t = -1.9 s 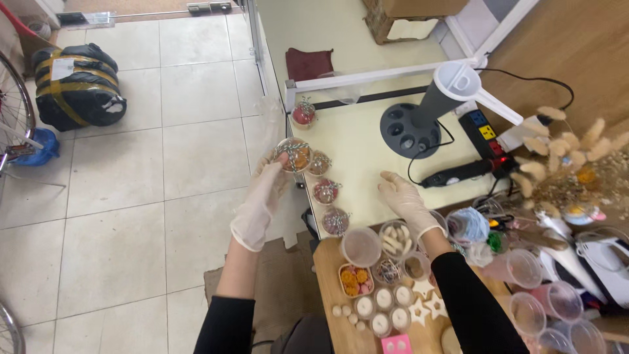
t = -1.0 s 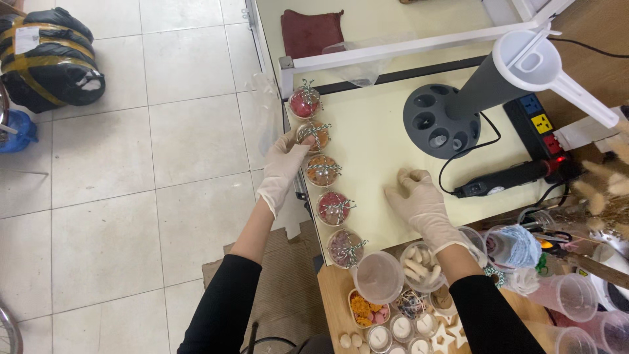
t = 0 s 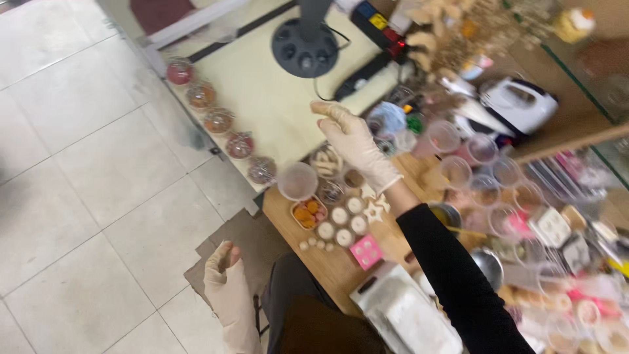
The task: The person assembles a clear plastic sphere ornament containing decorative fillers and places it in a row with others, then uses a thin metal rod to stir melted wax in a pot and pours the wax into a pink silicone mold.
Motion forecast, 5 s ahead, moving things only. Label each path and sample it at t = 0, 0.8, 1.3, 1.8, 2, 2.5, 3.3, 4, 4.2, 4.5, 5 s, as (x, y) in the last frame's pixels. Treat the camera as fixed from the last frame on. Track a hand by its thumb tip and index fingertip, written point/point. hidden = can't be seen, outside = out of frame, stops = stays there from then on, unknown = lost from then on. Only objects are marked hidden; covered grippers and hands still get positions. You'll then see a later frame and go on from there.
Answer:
thin stirring rod: hidden (444, 245) (444, 245) (434, 233) (439, 230) (431, 245) (443, 236) (438, 246) (448, 240) (442, 241) (437, 238)
left hand: (239, 254)/(227, 242) outside (420, 344)/(403, 308) (389, 264)/(397, 246) (392, 263)/(396, 245) stops
right hand: (326, 119)/(320, 102) (478, 352)/(485, 338) (449, 231)/(447, 228) (430, 227)/(420, 223) (442, 230)/(435, 225) (438, 241)/(432, 240) (440, 229)/(434, 226) (433, 246)/(426, 243) (447, 239)/(443, 236) (443, 234)/(447, 237) (436, 235)/(427, 234)

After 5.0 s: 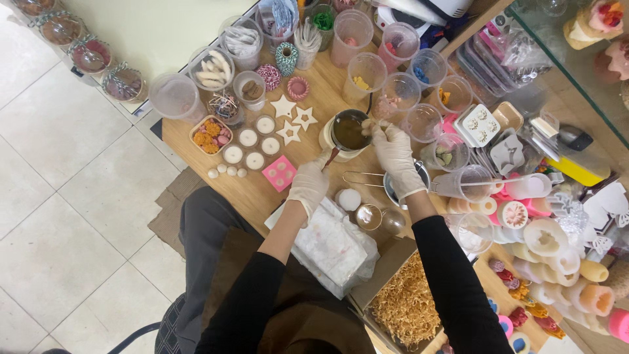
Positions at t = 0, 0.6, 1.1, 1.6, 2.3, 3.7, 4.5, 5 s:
thin stirring rod: (363, 130) (364, 138) (370, 135) (375, 139) stops
pink square four-cavity silicone mold: (280, 174) (280, 174) (280, 174) (280, 174) (286, 168) (341, 318) (340, 315) (323, 282)
left hand: (326, 166)/(330, 148) (325, 169)/(329, 149) (327, 168)/(330, 148) (264, 187)/(264, 189) (286, 166)/(270, 167) (321, 271)/(318, 252) (328, 292)/(317, 235) (322, 268)/(308, 229)
right hand: (371, 128)/(363, 130) (383, 130)/(376, 132) (384, 132)/(378, 134) (395, 154)/(407, 141) (398, 217)/(410, 196) (341, 268)/(339, 241) (340, 282)/(346, 239) (345, 259)/(350, 224)

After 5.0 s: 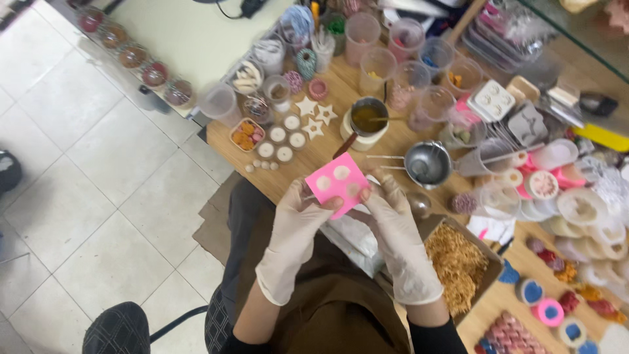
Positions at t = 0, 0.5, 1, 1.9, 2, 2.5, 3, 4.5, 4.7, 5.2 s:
pink square four-cavity silicone mold: (338, 185) (346, 190) (369, 194) (380, 206) (381, 207) (381, 209) (375, 186) (384, 185) (384, 185) (370, 204)
left hand: (342, 203)/(329, 176) (348, 181)/(346, 176) (358, 178)/(355, 183) (357, 182)/(359, 189) (355, 183)/(358, 187) (355, 186)/(360, 189) (345, 180)/(353, 186) (358, 197)/(361, 186) (360, 195)/(361, 186) (363, 196)/(357, 200)
right hand: (361, 195)/(365, 170) (364, 183)/(365, 165) (375, 183)/(375, 174) (376, 190)/(371, 185) (376, 192)/(371, 186) (380, 191)/(373, 188) (397, 176)/(381, 174) (383, 184)/(384, 177) (383, 185)/(383, 179) (379, 187)/(372, 190)

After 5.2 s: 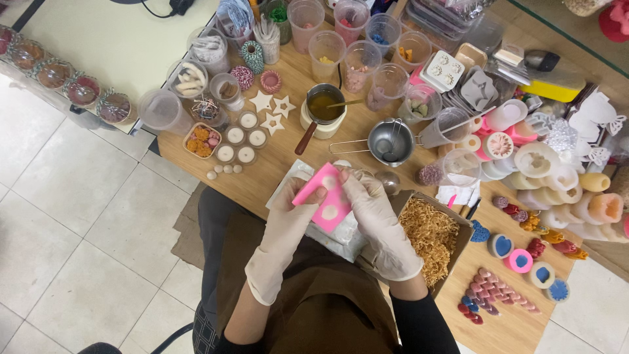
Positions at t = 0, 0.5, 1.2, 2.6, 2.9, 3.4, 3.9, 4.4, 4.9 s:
pink square four-cavity silicone mold: (325, 198) (309, 191) (314, 189) (325, 198) (331, 195) (330, 193) stops
left hand: (322, 188)/(317, 193) (312, 187)/(305, 177) (317, 186)/(310, 174) (323, 184)/(321, 177) (315, 187)/(318, 181) (311, 179)/(320, 178) (312, 189)/(312, 174) (309, 181)/(316, 182) (309, 185)/(308, 183)
right hand: (338, 176)/(332, 180) (330, 187)/(328, 173) (332, 184)/(327, 174) (347, 173)/(336, 178) (339, 184)/(333, 176) (339, 177)/(334, 169) (334, 190)/(338, 167) (334, 190)/(336, 176) (332, 191)/(334, 174)

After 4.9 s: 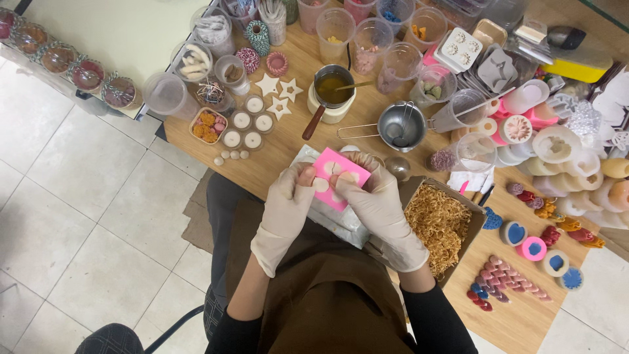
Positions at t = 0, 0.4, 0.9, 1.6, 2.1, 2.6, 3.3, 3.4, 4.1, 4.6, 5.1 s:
pink square four-cavity silicone mold: (338, 179) (338, 181) (337, 181) (342, 181) (345, 170) (343, 157) (335, 194) (333, 193) (324, 192) (317, 190) (317, 190)
small round white wax piece: (320, 185) (319, 187) (319, 190) (326, 186) (331, 174) (344, 168) (380, 165) (379, 166) (358, 171) (326, 182) (287, 165)
left hand: (312, 174)/(311, 172) (309, 173)/(312, 171) (309, 176)/(314, 173) (313, 172)/(322, 173) (318, 167)/(325, 164) (330, 159)/(331, 171) (323, 190)/(326, 191) (323, 188)/(326, 190) (321, 195)/(302, 183) (325, 199)/(328, 169) (282, 165)/(290, 157)
right hand: (336, 180)/(339, 162) (336, 182)/(340, 161) (335, 184)/(341, 161) (346, 180)/(348, 166) (354, 173)/(353, 158) (339, 181)/(346, 161) (402, 160)/(374, 165) (400, 161)/(371, 167) (375, 157)/(348, 173) (344, 172)/(330, 179) (349, 167)/(316, 191)

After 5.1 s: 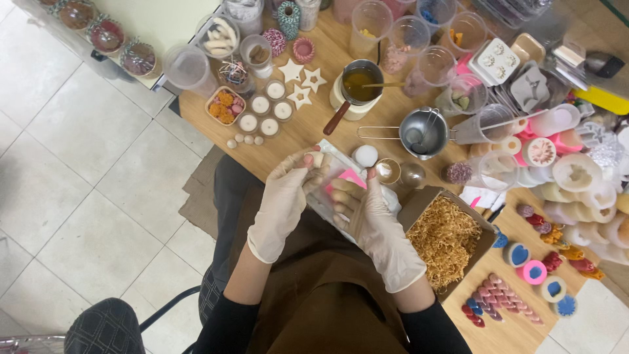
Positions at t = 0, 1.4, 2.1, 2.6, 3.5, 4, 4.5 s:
pink square four-cavity silicone mold: (346, 184) (346, 184) (346, 184) (346, 184) (360, 210) (365, 197) (378, 203)
small round white wax piece: (316, 159) (227, 156) (227, 150) (228, 149) (251, 151) stops
left hand: (308, 158)/(317, 150) (240, 155)/(233, 148) (239, 153)/(226, 143) (239, 155)/(224, 143) (330, 171)/(320, 152) (343, 184)/(352, 174) (361, 187)/(360, 183)
right hand: (375, 168)/(337, 189) (395, 173)/(361, 187) (397, 167)/(364, 179) (410, 168)/(375, 178) (361, 228)/(364, 186) (382, 224)/(382, 178) (377, 196)/(378, 175)

